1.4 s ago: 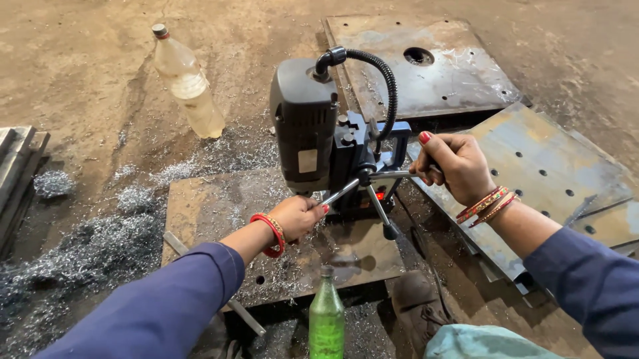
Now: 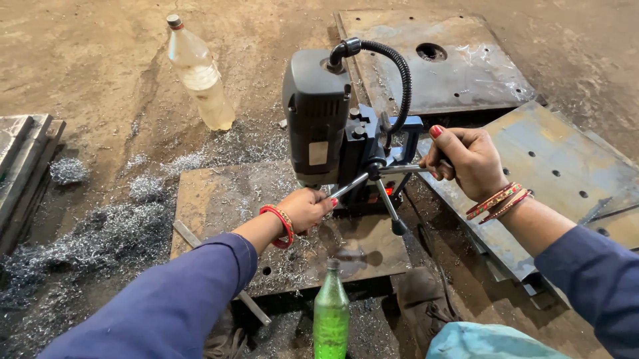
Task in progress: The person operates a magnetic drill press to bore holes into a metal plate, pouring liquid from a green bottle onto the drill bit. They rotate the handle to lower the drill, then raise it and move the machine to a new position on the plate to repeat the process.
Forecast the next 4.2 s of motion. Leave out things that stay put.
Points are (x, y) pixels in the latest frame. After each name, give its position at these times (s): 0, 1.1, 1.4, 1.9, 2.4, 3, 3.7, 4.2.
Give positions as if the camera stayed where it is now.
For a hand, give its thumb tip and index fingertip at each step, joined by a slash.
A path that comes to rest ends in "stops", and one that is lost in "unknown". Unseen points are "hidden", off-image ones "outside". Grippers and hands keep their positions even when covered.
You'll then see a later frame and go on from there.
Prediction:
left hand: (335, 201)/(326, 215) (337, 201)/(328, 216) (336, 200)/(329, 215) (338, 200)/(330, 213) (339, 202)/(331, 211) (340, 201)/(331, 207) (303, 218)/(296, 219) (356, 347)/(310, 335)
right hand: (438, 129)/(433, 160) (440, 131)/(432, 160) (456, 129)/(438, 157) (465, 120)/(441, 149) (452, 145)/(426, 166) (394, 194)/(388, 223) (394, 193)/(398, 222) (393, 193)/(397, 220)

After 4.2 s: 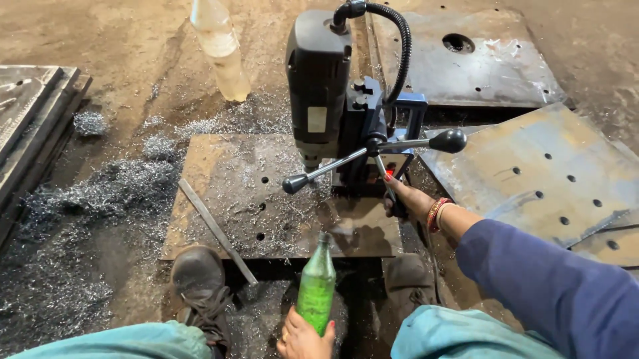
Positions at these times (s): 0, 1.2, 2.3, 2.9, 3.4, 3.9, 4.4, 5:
green plastic bottle: (316, 291) (330, 264) (324, 288) (313, 289) stops
left hand: (332, 324)/(289, 306) (343, 277)/(318, 281) (340, 311)/(309, 303) (327, 218)/(295, 198) (319, 176)/(306, 181) (326, 180)/(308, 187) stops

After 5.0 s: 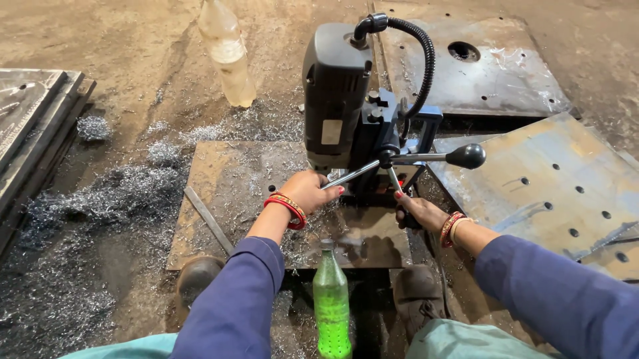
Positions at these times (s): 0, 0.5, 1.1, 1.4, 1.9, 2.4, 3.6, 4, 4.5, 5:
right hand: (401, 192)/(403, 222) (395, 199)/(403, 221) (396, 208)/(402, 220) stops

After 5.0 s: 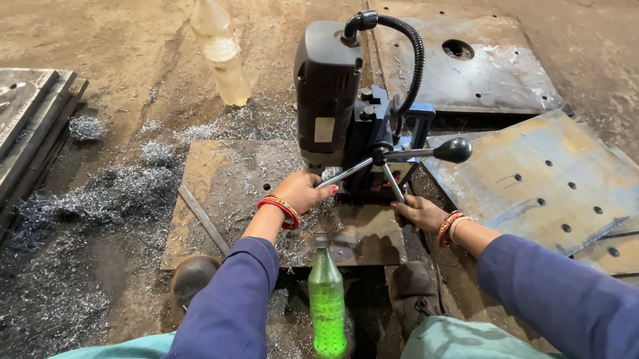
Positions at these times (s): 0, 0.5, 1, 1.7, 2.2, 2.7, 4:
right hand: (392, 205)/(401, 215) (393, 205)/(400, 214) (393, 206)/(400, 213) (391, 237)/(407, 229) (389, 307)/(372, 282) (410, 279)/(399, 262) (457, 160)/(457, 129)

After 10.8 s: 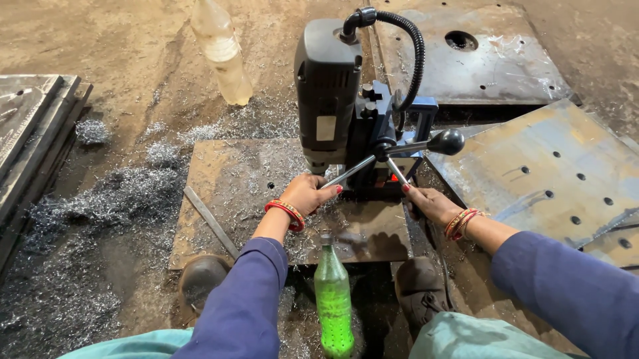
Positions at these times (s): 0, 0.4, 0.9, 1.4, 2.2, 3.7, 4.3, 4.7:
left hand: (340, 190)/(330, 192) (341, 190)/(330, 193) (340, 190)/(329, 193) (341, 191)/(328, 193) (341, 190)/(330, 194) (340, 190)/(329, 192) (353, 321)/(310, 311) (352, 317)/(321, 310)

